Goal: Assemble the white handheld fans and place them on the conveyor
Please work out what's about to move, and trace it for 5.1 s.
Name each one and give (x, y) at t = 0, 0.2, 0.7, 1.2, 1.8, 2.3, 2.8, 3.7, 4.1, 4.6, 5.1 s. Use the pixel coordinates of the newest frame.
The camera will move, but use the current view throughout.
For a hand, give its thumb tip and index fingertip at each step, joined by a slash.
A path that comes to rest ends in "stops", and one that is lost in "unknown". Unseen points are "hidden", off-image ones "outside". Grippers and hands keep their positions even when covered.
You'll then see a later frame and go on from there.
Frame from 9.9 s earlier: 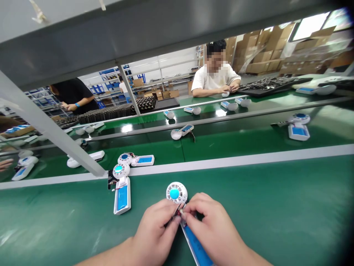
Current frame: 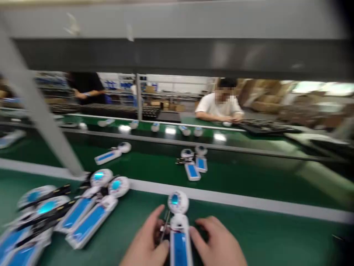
white handheld fan with blue battery: (179, 229) (190, 238) (183, 242) (188, 247) (193, 249) (190, 219) (193, 161) stops
white handheld fan with blue battery: (201, 159) (201, 159) (201, 159) (201, 159) (201, 159) (201, 159) (160, 155) (184, 254) (192, 256) (197, 264) (200, 263)
left hand: (172, 237)/(167, 207) (174, 238)/(174, 212) (178, 226)/(187, 218) (180, 238)/(191, 230) (183, 238)/(193, 229) (184, 190)/(188, 185) (166, 165)/(163, 159) (163, 223)/(170, 222) (175, 239)/(173, 237) (186, 243)/(192, 239) (184, 247)/(198, 239)
right hand: (197, 230)/(197, 228) (197, 221)/(189, 224) (191, 224)/(187, 229) (189, 234)/(191, 249) (190, 233)/(189, 246) (201, 218)/(200, 211) (202, 216)/(198, 213) (194, 251)/(190, 258) (196, 239)/(196, 251) (194, 245)/(195, 256) (194, 242)/(195, 255)

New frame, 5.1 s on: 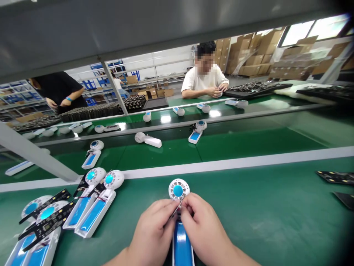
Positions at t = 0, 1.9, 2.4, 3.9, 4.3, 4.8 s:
white handheld fan with blue battery: (180, 222) (66, 155) stops
white handheld fan with blue battery: (197, 132) (170, 141) (187, 208) (172, 213) (173, 216) (177, 217)
left hand: (175, 214)/(186, 204) (171, 151)/(168, 147) (188, 226)/(186, 207) (178, 206)/(175, 186) (180, 205)/(183, 192) (181, 202)/(191, 202)
right hand: (184, 207)/(186, 217) (191, 185)/(188, 185) (192, 188)/(188, 191) (185, 202)/(183, 207) (187, 204)/(187, 210) (188, 203)/(189, 210)

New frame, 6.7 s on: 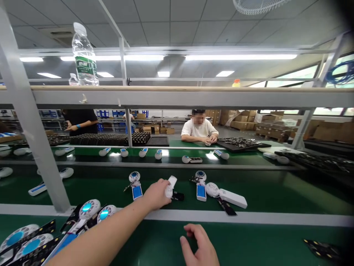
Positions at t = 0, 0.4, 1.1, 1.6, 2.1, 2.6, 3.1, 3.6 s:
white handheld fan with blue battery: (170, 187) (164, 246) (163, 245) (159, 246) (158, 254) (163, 254) (164, 255) (165, 257)
left hand: (172, 201)/(171, 185) (180, 203)/(167, 213) (162, 262)/(162, 227) (160, 235)/(165, 231) (163, 251)/(175, 244) (167, 250)/(176, 245) (168, 252)/(177, 247) (169, 252)/(178, 246)
right hand: (186, 234)/(184, 229) (184, 232)/(182, 234) (175, 243)/(170, 245) (174, 239)/(174, 245) (172, 252)/(170, 262) (175, 254)/outside (176, 256)/outside (177, 257)/outside

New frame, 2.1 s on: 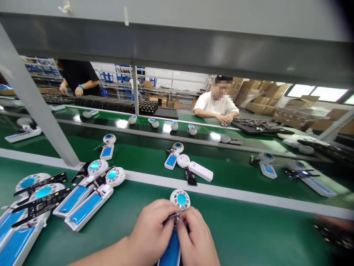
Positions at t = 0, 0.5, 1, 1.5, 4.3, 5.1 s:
white handheld fan with blue battery: (175, 229) (180, 231) (182, 233) (184, 235) (125, 147) (125, 147)
white handheld fan with blue battery: (195, 168) (195, 168) (195, 168) (195, 168) (154, 172) (161, 228)
left hand: (171, 216)/(185, 212) (176, 217)/(187, 214) (178, 219)/(188, 216) (179, 219)/(189, 216) (152, 180)/(150, 170) (163, 248)/(164, 251)
right hand: (181, 217)/(178, 225) (183, 219)/(184, 230) (185, 222)/(186, 232) (185, 222)/(188, 234) unknown

